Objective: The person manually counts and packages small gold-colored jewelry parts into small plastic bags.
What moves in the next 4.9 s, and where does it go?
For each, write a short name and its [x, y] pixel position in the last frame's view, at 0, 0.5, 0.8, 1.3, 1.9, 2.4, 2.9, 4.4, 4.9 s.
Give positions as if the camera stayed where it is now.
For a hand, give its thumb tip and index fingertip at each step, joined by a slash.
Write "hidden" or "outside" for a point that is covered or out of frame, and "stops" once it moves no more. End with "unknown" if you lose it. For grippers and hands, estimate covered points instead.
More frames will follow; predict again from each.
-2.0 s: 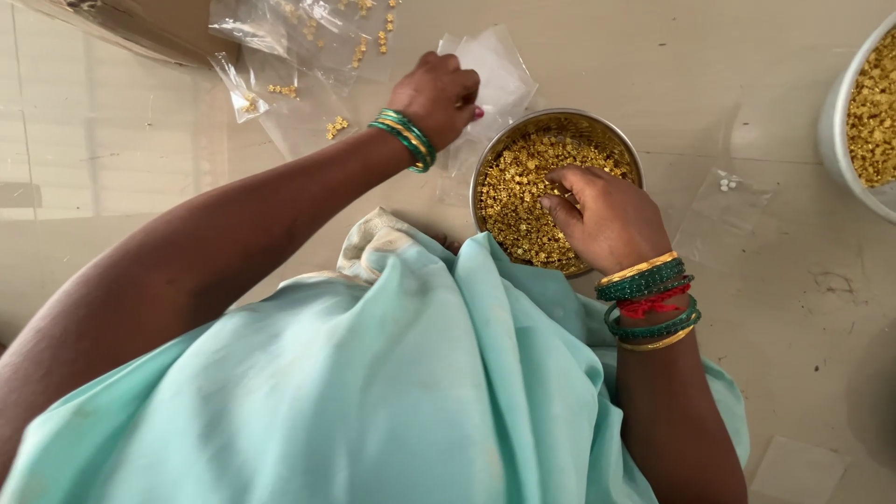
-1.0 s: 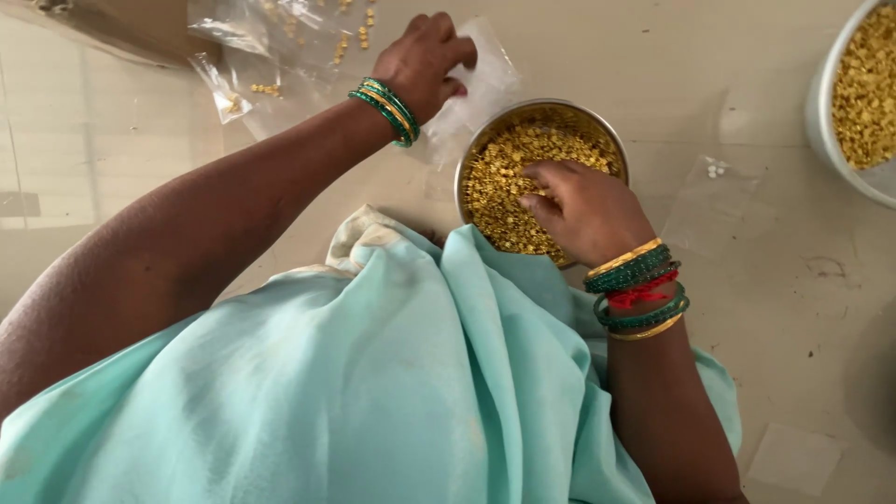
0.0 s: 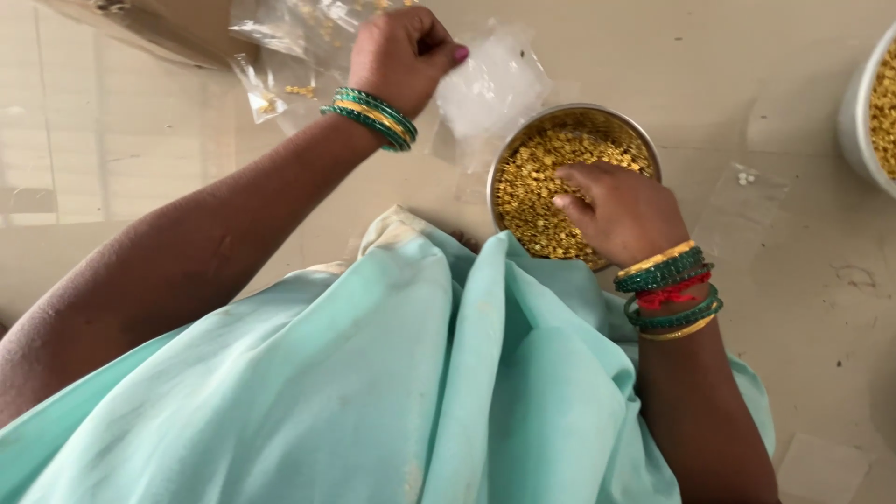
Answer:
small clear plastic bag: [473, 87] [483, 222] [472, 222] [476, 237] [465, 235] [460, 231] [456, 234] stops
left hand: [464, 49]/[446, 50] [486, 212]/[477, 212] [488, 203]/[478, 201] [483, 270]/[500, 172] [479, 258]/[494, 209] [481, 259]/[489, 210] [477, 260]/[482, 215] stops
right hand: [561, 199]/[563, 171] [493, 205]/[491, 196] [475, 264]/[479, 252] [485, 278]/[445, 246] [573, 248]/[539, 256] [545, 211]/[555, 187] [602, 174]/[595, 164] [628, 127]/[559, 147] [621, 133]/[558, 144]

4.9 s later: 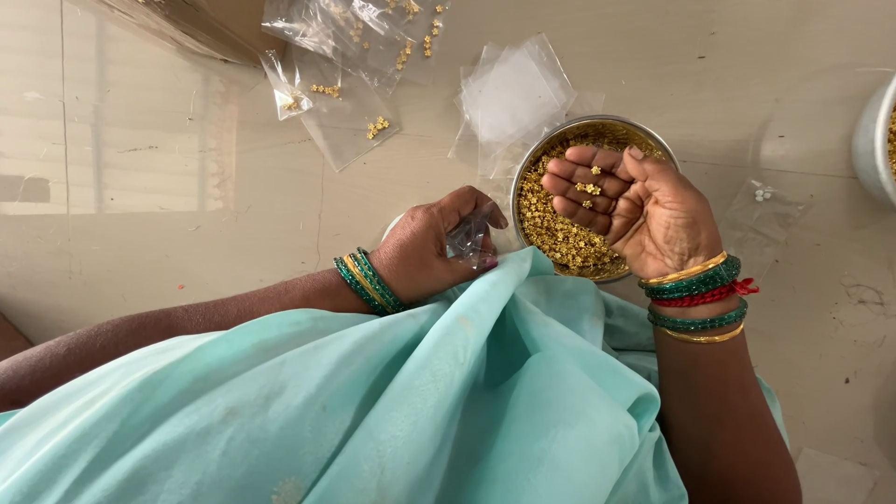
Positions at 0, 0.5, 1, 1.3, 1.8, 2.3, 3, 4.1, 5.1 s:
small clear plastic bag: [469, 239] [469, 239] [470, 240] [470, 238] [471, 241] [471, 241] [474, 235] [479, 239] [197, 119]
pinch of small gold jewelry parts: [589, 188] [587, 187] [585, 186] [586, 184] [587, 206] hidden hidden hidden [218, 118]
left hand: [490, 264]/[494, 226] [492, 263]/[493, 226] [491, 262]/[494, 227] [488, 262]/[494, 226] [491, 264]/[493, 225] [492, 266]/[496, 227] [495, 263]/[498, 219] [501, 269]/[501, 218] [190, 102]/[184, 120]
right hand: [638, 146]/[575, 155] [636, 145]/[576, 155] [596, 182]/[572, 153] [593, 183]/[571, 152] [561, 216]/[571, 214] [563, 221]/[566, 216] [523, 224]/[520, 182] [503, 256]/[512, 244] [521, 222]/[516, 204]

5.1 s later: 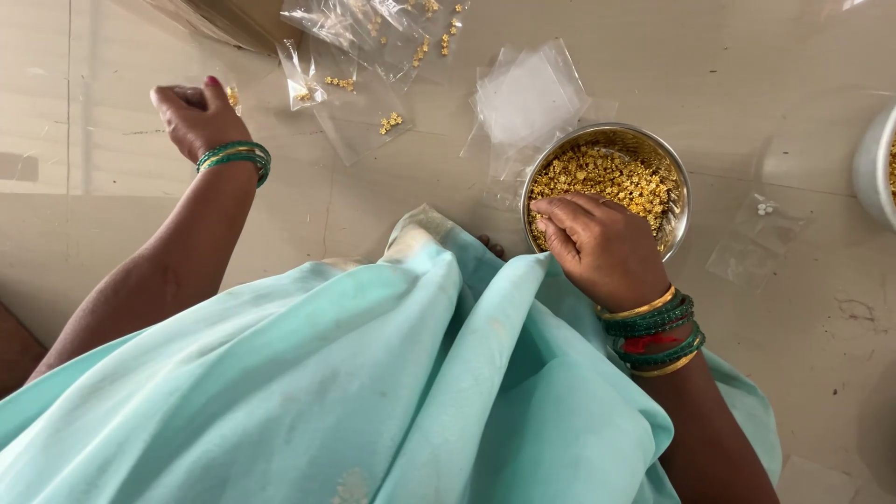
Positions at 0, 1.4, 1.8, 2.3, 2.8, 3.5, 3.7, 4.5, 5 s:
small clear plastic bag: [210, 98] [327, 72] stops
small clear plastic bag: hidden hidden hidden hidden hidden [504, 184] [504, 186] [509, 227] [514, 243]
pinch of small gold jewelry parts: [232, 98] hidden [336, 81] stops
left hand: [205, 80]/[197, 98] [386, 111]/[365, 91] [513, 158]/[548, 111] [513, 145]/[528, 103] [509, 137]/[500, 121] [508, 159]/[495, 129] [511, 167]/[496, 154] [523, 216]/[486, 199] [511, 227]/[507, 223]
right hand: [540, 224]/[536, 206] [540, 229]/[541, 219] [536, 233]/[534, 220] [535, 234]/[536, 219] [541, 228]/[541, 216] [545, 225]/[546, 216] [546, 224]/[547, 212] [537, 222]/[541, 209] [517, 262]/[511, 251]

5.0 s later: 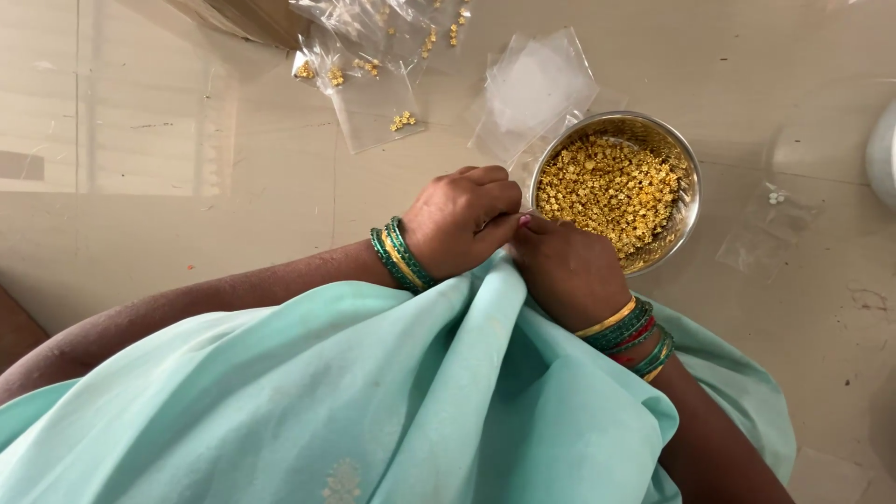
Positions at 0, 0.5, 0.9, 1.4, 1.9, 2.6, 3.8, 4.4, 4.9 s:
small clear plastic bag: [515, 235] [510, 264] [512, 261] [499, 248] [510, 244] stops
left hand: [513, 219]/[509, 215] [513, 332]/[561, 212] [506, 322]/[560, 201] [501, 314]/[540, 193] [503, 320]/[544, 208] [505, 322]/[545, 211] [506, 320]/[547, 207] [502, 317]/[541, 204] [502, 317]/[539, 204]
right hand: [519, 254]/[513, 243] [544, 291]/[492, 283] [526, 291]/[497, 261] [532, 313]/[508, 269] [575, 189]/[593, 164] [663, 157]/[617, 166] [630, 181]/[598, 150] [584, 195]/[586, 186] [575, 205]/[583, 202]

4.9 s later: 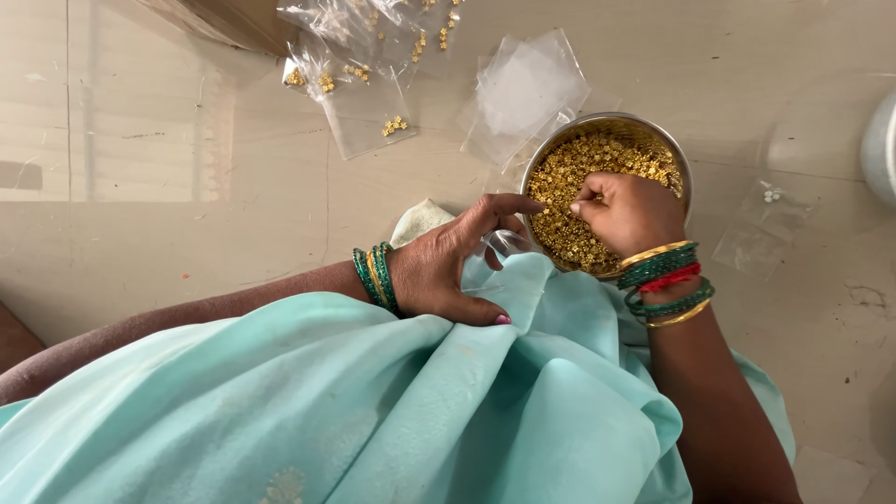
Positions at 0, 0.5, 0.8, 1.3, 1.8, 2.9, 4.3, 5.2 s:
small clear plastic bag: [503, 248] [491, 248] [489, 247] [491, 256] [391, 157] [301, 117] hidden hidden
clear plastic bag with gold parts: [368, 116] [368, 116] [368, 116] [368, 116] [368, 116] [368, 116] [384, 115] [367, 76]
pinch of small gold jewelry parts: hidden hidden hidden hidden [407, 166] [315, 127] hidden hidden
left hand: [501, 320]/[535, 207] [498, 319]/[527, 201] [498, 315]/[526, 196] [484, 264]/[517, 241] [369, 140]/[367, 125] [293, 117]/[268, 107] [377, 122]/[358, 116] [352, 90]/[325, 78]
right hand: [572, 206]/[581, 203] [590, 218]/[590, 211] [540, 249]/[529, 230] [572, 234]/[536, 184] [575, 198]/[590, 155] [554, 226]/[558, 189] [553, 243]/[544, 208] [560, 243]/[541, 215]

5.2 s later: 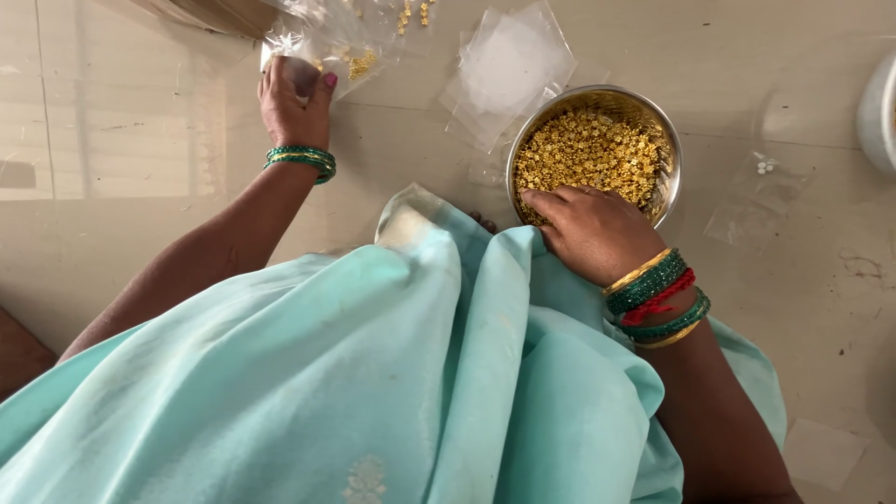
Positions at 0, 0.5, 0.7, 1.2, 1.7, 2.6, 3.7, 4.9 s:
small clear plastic bag: hidden hidden hidden hidden [497, 113] [484, 113] [507, 176] [495, 201]
left hand: [332, 78]/[303, 65] [337, 77]/[271, 30] [347, 95]/[252, 31] [496, 126]/[514, 54] [482, 105]/[483, 101] [477, 91]/[487, 99] [488, 179]/[477, 190] [482, 169]/[475, 216]
right hand: [546, 227]/[527, 199] [546, 229]/[526, 198] [547, 228]/[527, 198] [543, 230]/[524, 200] [539, 228]/[526, 201] [536, 179]/[558, 130] [538, 184]/[535, 191] [500, 239]/[502, 173]

